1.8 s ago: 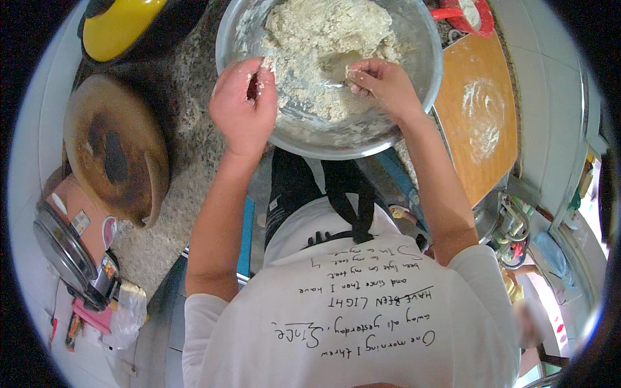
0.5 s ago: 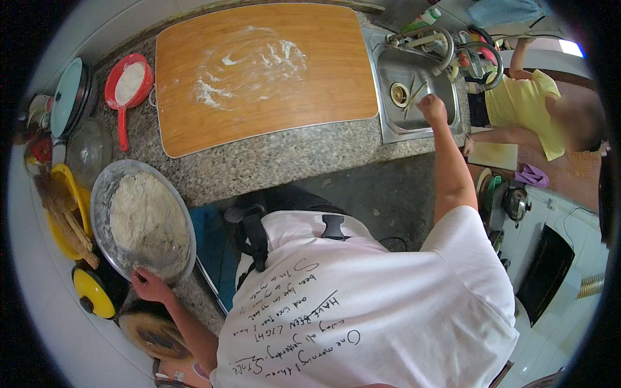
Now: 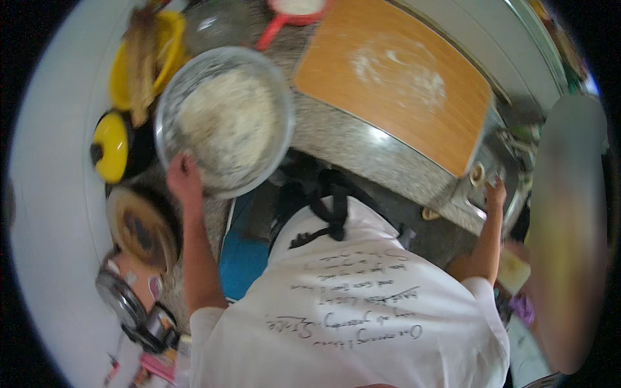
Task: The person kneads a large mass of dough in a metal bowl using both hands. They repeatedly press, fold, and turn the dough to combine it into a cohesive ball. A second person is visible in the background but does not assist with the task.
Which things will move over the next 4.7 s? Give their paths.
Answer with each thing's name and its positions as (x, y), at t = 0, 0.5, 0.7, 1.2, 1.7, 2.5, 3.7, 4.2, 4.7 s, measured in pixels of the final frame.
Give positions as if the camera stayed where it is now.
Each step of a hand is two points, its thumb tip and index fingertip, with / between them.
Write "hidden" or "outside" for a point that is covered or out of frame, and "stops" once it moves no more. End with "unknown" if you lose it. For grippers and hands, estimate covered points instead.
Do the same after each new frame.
large metal mixing bowl: (224, 122) (201, 137) stops
large mass of dough: (226, 116) (226, 116) (190, 134) (190, 134) (203, 136) (211, 155) (204, 128) (200, 138) (207, 131)
left hand: (175, 167)/(174, 164) (131, 167)/(135, 161) (123, 157)/(132, 152) (144, 162)/(125, 145) (152, 158)/(140, 137) (167, 184)/(145, 161) (135, 136)/(146, 132) (128, 130)/(139, 126) (132, 130)/(144, 131)
right hand: (475, 173)/(481, 168) (170, 123)/(176, 119) (149, 114)/(159, 109) (148, 153)/(134, 129) (163, 146)/(146, 131) (170, 176)/(152, 165) (154, 104)/(163, 106) (133, 116)/(128, 110) (157, 91)/(160, 90)

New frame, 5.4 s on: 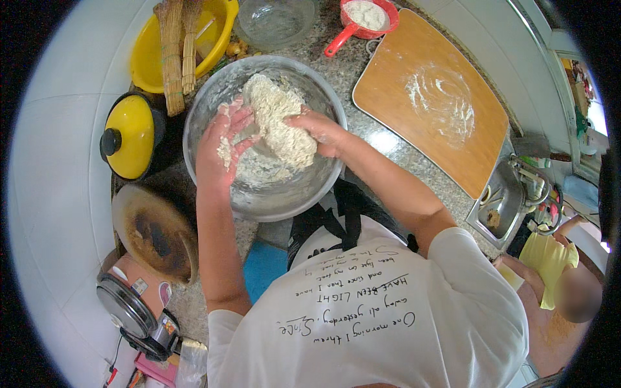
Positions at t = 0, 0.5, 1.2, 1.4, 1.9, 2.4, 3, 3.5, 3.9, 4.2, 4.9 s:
large mass of dough: (279, 120) (409, 111) (448, 114) (438, 116) stops
left hand: (222, 113)/(237, 104) (261, 154)/(262, 144) (212, 201)/(219, 196) (221, 201)/(224, 192) (196, 215)/(204, 202) (189, 239)/(190, 246) (197, 237)/(197, 243) (200, 232)/(201, 238) (196, 231)/(198, 238) (192, 234)/(193, 242) (159, 220)/(158, 219)
right hand: (285, 121)/(278, 113) (468, 147)/(448, 127) (452, 141)/(457, 121) (346, 181)/(339, 166) (199, 203)/(190, 195) (192, 185)/(190, 179) (194, 182)/(194, 178) (211, 151)/(210, 147) (214, 210)/(212, 208) (201, 182)/(199, 178) (197, 200)/(193, 200)

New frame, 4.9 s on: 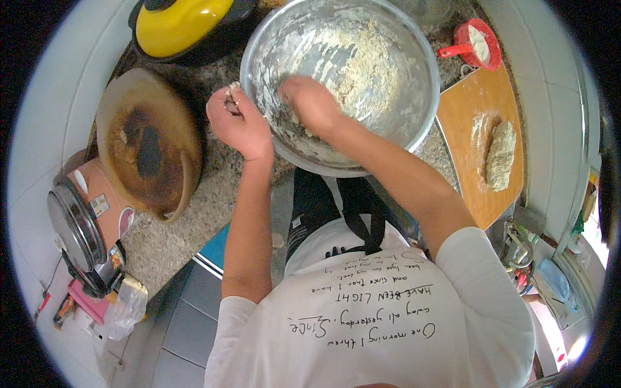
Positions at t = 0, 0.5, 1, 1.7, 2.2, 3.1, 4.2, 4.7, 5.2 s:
large metal mixing bowl: (340, 83) (340, 91) (346, 98) (322, 105) (339, 88) (340, 89) (343, 95) (337, 95) (343, 103)
small clump of dough scraps: hidden hidden hidden hidden (291, 83) (285, 123) (290, 118) (283, 129) (297, 68)
left hand: (237, 88)/(232, 89) (251, 99)/(243, 97) (316, 116)/(313, 110) (305, 143)/(301, 137) (263, 104)/(258, 103) (254, 88)/(246, 73) (245, 101)/(238, 81) (238, 113)/(230, 96) (248, 97)/(237, 80)
right hand: (293, 99)/(286, 96) (347, 94)/(341, 89) (363, 73)/(361, 67) (349, 74)/(335, 60) (295, 89)/(292, 82) (291, 123)/(288, 115) (298, 128)/(295, 125) (291, 129)/(286, 124) (303, 75)/(298, 65)

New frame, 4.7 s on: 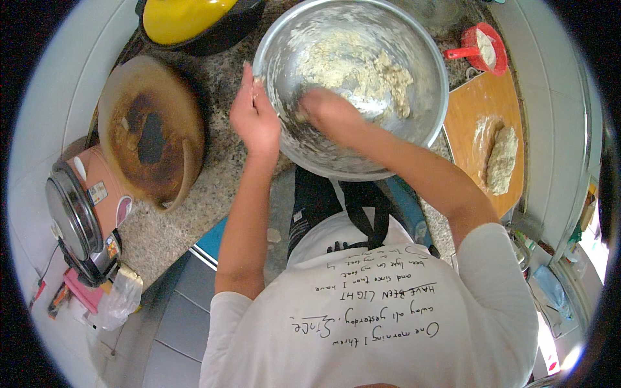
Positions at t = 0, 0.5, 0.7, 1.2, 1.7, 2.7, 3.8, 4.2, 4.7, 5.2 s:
large metal mixing bowl: (350, 87) (353, 95) (357, 97) (372, 86) (368, 96) (358, 101) (359, 108) (347, 103) (350, 102) (355, 105)
small clump of dough scraps: (302, 109) (321, 49) (298, 99) (309, 50) (303, 72) (334, 149) (344, 139) (346, 85) (341, 84) (337, 86)
left hand: (260, 85)/(252, 68) (272, 70)/(260, 54) (271, 74)/(265, 54) (287, 59)/(284, 44) (283, 69)/(280, 54) (275, 76)/(271, 60) (279, 78)/(277, 62) (263, 79)/(259, 61) (266, 78)/(261, 59) (274, 79)/(269, 61)
right hand: (310, 109)/(305, 105) (327, 56)/(323, 46) (305, 106)/(300, 100) (305, 69)/(305, 60) (309, 78)/(308, 73) (339, 144)/(334, 140) (350, 146)/(346, 142) (350, 81)/(348, 76) (345, 92)/(342, 87) (346, 91)/(339, 83)

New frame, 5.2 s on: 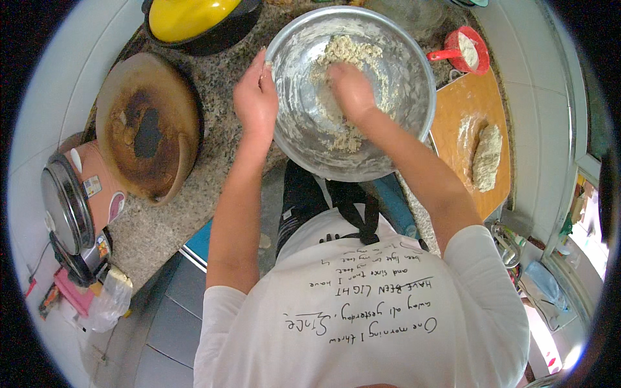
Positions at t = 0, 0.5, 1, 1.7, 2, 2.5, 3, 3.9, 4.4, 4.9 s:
large metal mixing bowl: (349, 93) (363, 87) (368, 85) (374, 81) (373, 79) (363, 77) (357, 92) (346, 86) (361, 82) (346, 74)
small clump of dough scraps: (330, 78) (325, 54) (377, 54) (321, 77) (359, 34) (321, 58) (353, 73) (353, 77) (358, 51) (324, 80)
left hand: (268, 67)/(263, 50) (277, 59)/(271, 41) (285, 57)/(282, 40) (291, 52)/(285, 34) (286, 52)/(281, 35) (274, 51)/(269, 35) (271, 67)/(266, 49) (262, 70)/(257, 53) (271, 64)/(264, 46) (274, 124)/(271, 113)
right hand: (339, 82)/(332, 74) (332, 50)/(333, 40) (380, 58)/(375, 48) (328, 77)/(321, 72) (363, 41)/(360, 31) (332, 64)/(323, 60) (359, 77)/(355, 73) (356, 81)/(350, 75) (355, 59)/(352, 56) (333, 78)/(325, 76)

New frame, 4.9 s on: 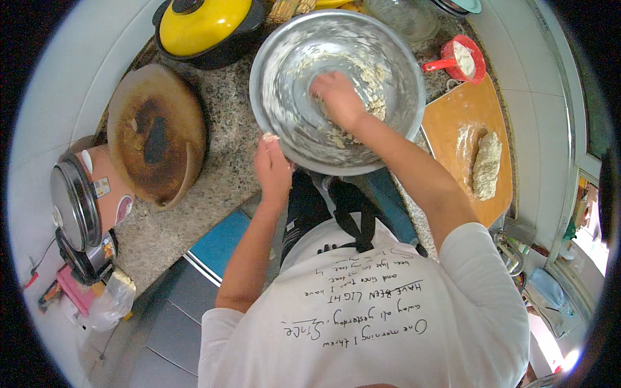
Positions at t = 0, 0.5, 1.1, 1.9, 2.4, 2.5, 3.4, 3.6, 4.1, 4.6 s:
large metal mixing bowl: (338, 92) (347, 103) (362, 98) (357, 100) (370, 102) (373, 105) (362, 95) (359, 100) (345, 102) (344, 107)
small clump of dough scraps: (318, 97) (312, 65) (308, 68) (307, 140) (324, 140) (320, 139) (312, 77) (312, 128) (346, 91) (331, 79)
left hand: (273, 139)/(270, 128) (265, 81)/(261, 60) (278, 85)/(272, 63) (275, 93)/(267, 75) (281, 80)/(278, 65) (294, 78)/(289, 59) (280, 87)/(272, 70) (280, 94)/(272, 77) (270, 96)/(263, 81) (271, 101)/(265, 85)
right hand: (326, 95)/(320, 94) (317, 70)/(312, 60) (306, 73)/(305, 67) (305, 143)/(301, 134) (323, 143)/(318, 136) (318, 139)/(315, 131) (316, 83)/(314, 77) (318, 135)/(311, 129) (350, 94)/(351, 83) (332, 77)/(328, 70)

